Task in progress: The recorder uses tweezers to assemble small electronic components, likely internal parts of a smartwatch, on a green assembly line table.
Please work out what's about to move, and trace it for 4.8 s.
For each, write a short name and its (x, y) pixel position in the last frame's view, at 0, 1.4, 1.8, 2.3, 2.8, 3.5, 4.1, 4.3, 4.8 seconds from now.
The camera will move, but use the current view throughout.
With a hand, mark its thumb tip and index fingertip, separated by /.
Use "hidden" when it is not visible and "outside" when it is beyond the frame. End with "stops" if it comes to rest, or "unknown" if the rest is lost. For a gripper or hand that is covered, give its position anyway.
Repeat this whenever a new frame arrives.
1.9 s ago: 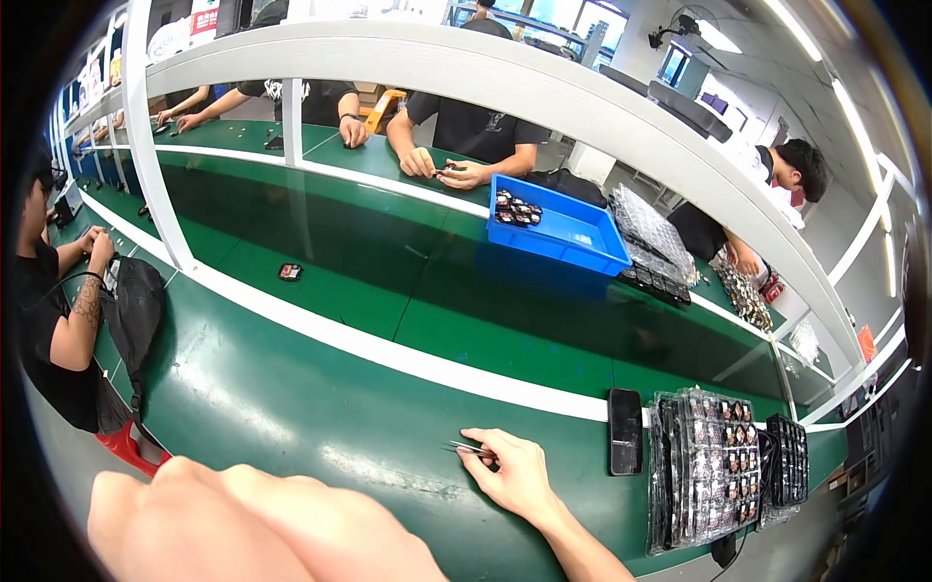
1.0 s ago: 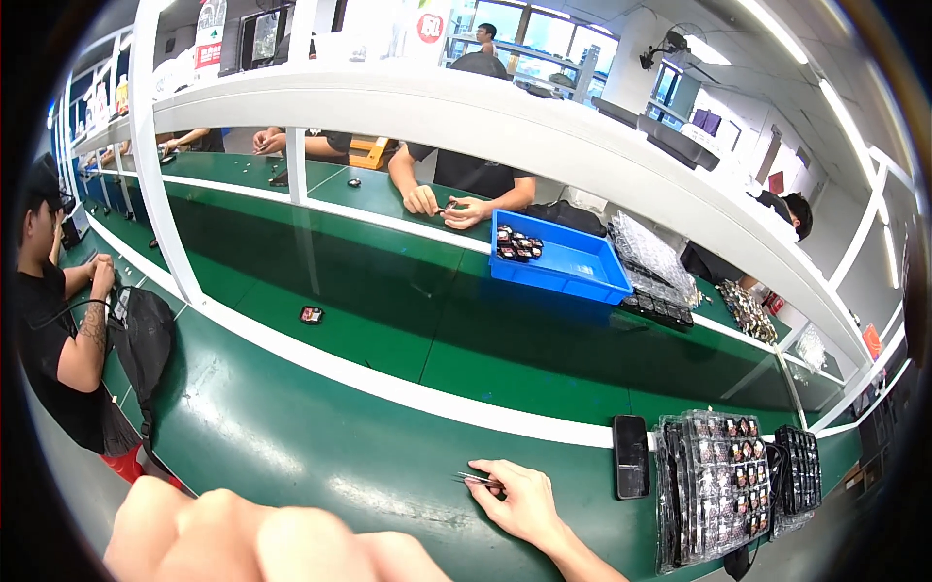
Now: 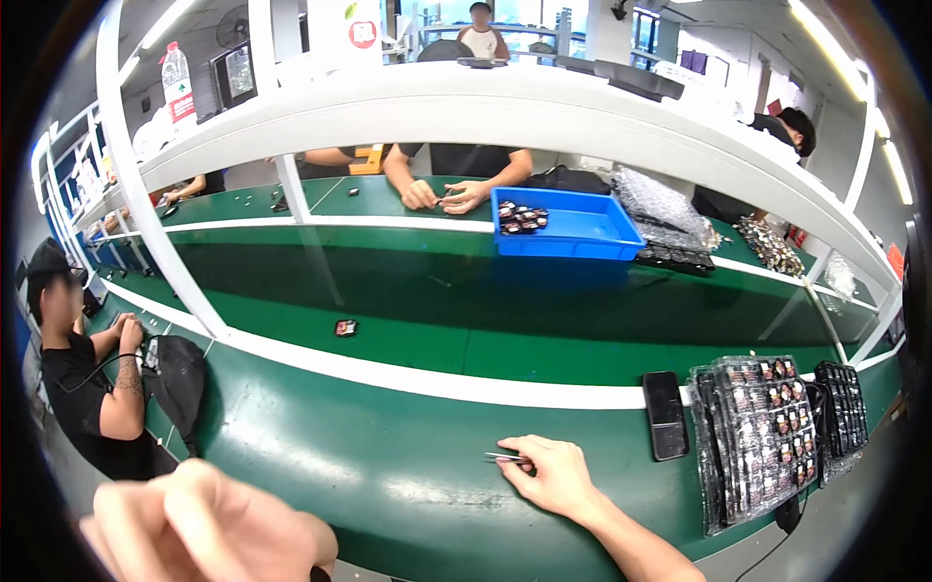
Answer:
metal tweezers: (510, 458) (560, 425) (548, 434) (539, 433) (528, 461) (529, 460) (515, 457) (511, 457) (521, 466)
open black smartwatch case with red circuit board: (345, 329) (485, 442) (492, 459) (496, 462) (488, 462) (488, 458) (489, 458) (484, 459) (479, 468)
right hand: (503, 463)/(505, 446) (540, 423)/(541, 421) (533, 435)/(536, 429) (538, 440)/(535, 429) (525, 461)/(523, 458) (524, 462)/(522, 456) (518, 462)/(514, 450) (517, 461)/(511, 451) (519, 468)/(513, 458)

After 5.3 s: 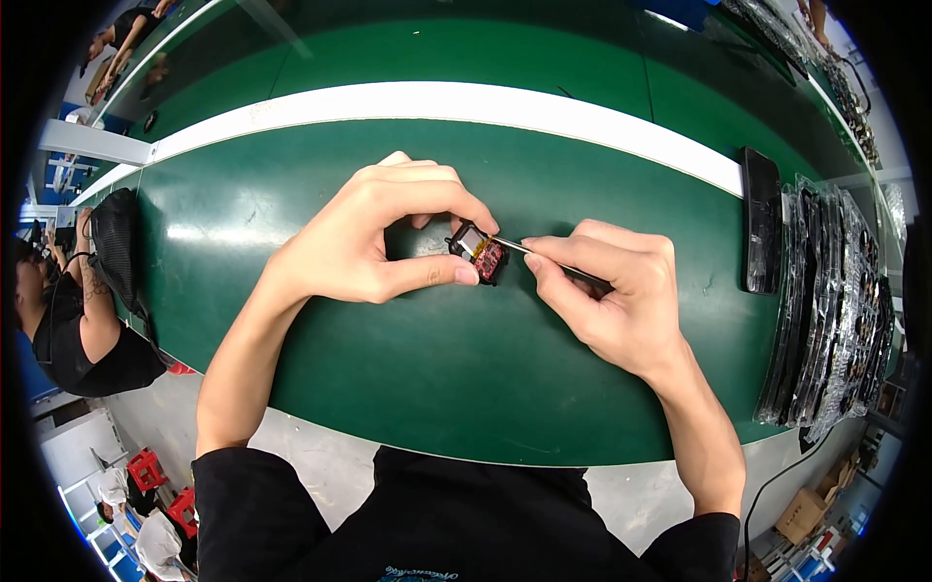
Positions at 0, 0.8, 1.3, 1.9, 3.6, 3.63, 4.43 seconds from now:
open black smartwatch case with red circuit board: (479, 252) (480, 253) (477, 249) (481, 246) (522, 260) stops
left hand: (460, 287)/(480, 232) (461, 284)/(483, 235) (460, 285)/(481, 232) (463, 282)/(486, 225) (477, 284)/(509, 220) (480, 283)/(513, 221) (476, 273)/(506, 225)
right hand: (542, 264)/(532, 249) (541, 267)/(532, 249) (541, 263)/(532, 247) (546, 263)/(542, 250) (513, 291)/(526, 236) stops

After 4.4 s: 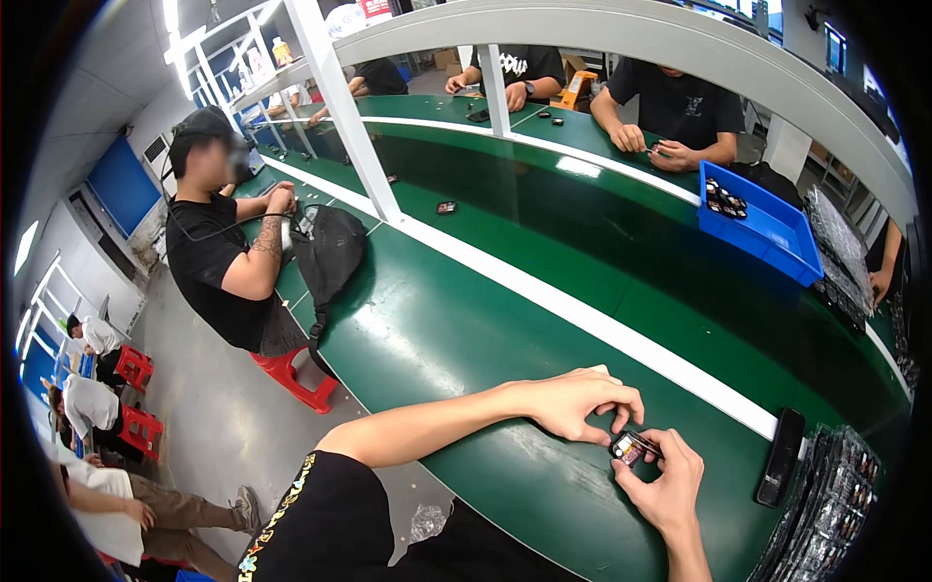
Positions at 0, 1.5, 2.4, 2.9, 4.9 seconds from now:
metal tweezers: (645, 445) (643, 442) (822, 549) hidden (641, 442)
open black smartwatch case with red circuit board: (628, 448) (625, 447) (819, 534) hidden hidden
open black smartwatch case with red circuit board: (446, 208) (468, 215) (464, 229) (524, 259) (623, 411)
left hand: (602, 446)/(632, 425) (481, 217)/(467, 203) (481, 228)/(472, 221) (524, 261)/(522, 249) (585, 434)/(616, 407)
right hand: (618, 465)/(642, 442) (616, 463)/(638, 443) (806, 538)/(832, 532) unknown

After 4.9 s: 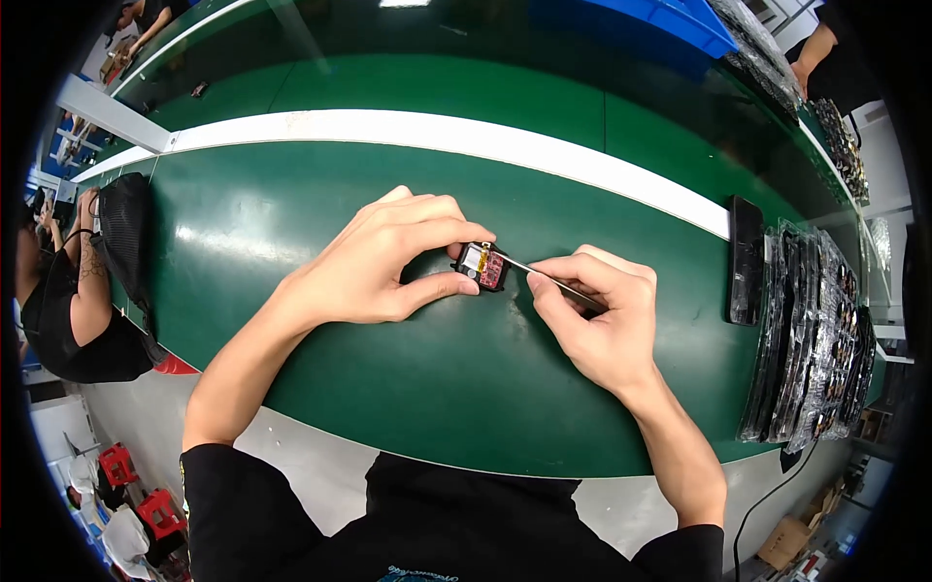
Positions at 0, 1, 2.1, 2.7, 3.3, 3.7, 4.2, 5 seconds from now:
metal tweezers: (545, 281) (519, 272) (531, 280) (520, 277) (510, 274) (526, 283) stops
open black smartwatch case with red circuit board: (482, 265) (476, 260) (468, 268) (471, 266) (468, 266) (462, 272) stops
left hand: (461, 292)/(488, 241) (458, 288)/(478, 241) (445, 300)/(472, 249) (450, 296)/(474, 247) (446, 292)/(469, 245) (438, 299)/(465, 250) (441, 302)/(464, 255) (444, 303)/(463, 263)
right hand: (536, 279)/(535, 272) (525, 284)/(523, 264) (526, 283)/(521, 267) (524, 289)/(525, 269) (518, 286)/(517, 271) stops

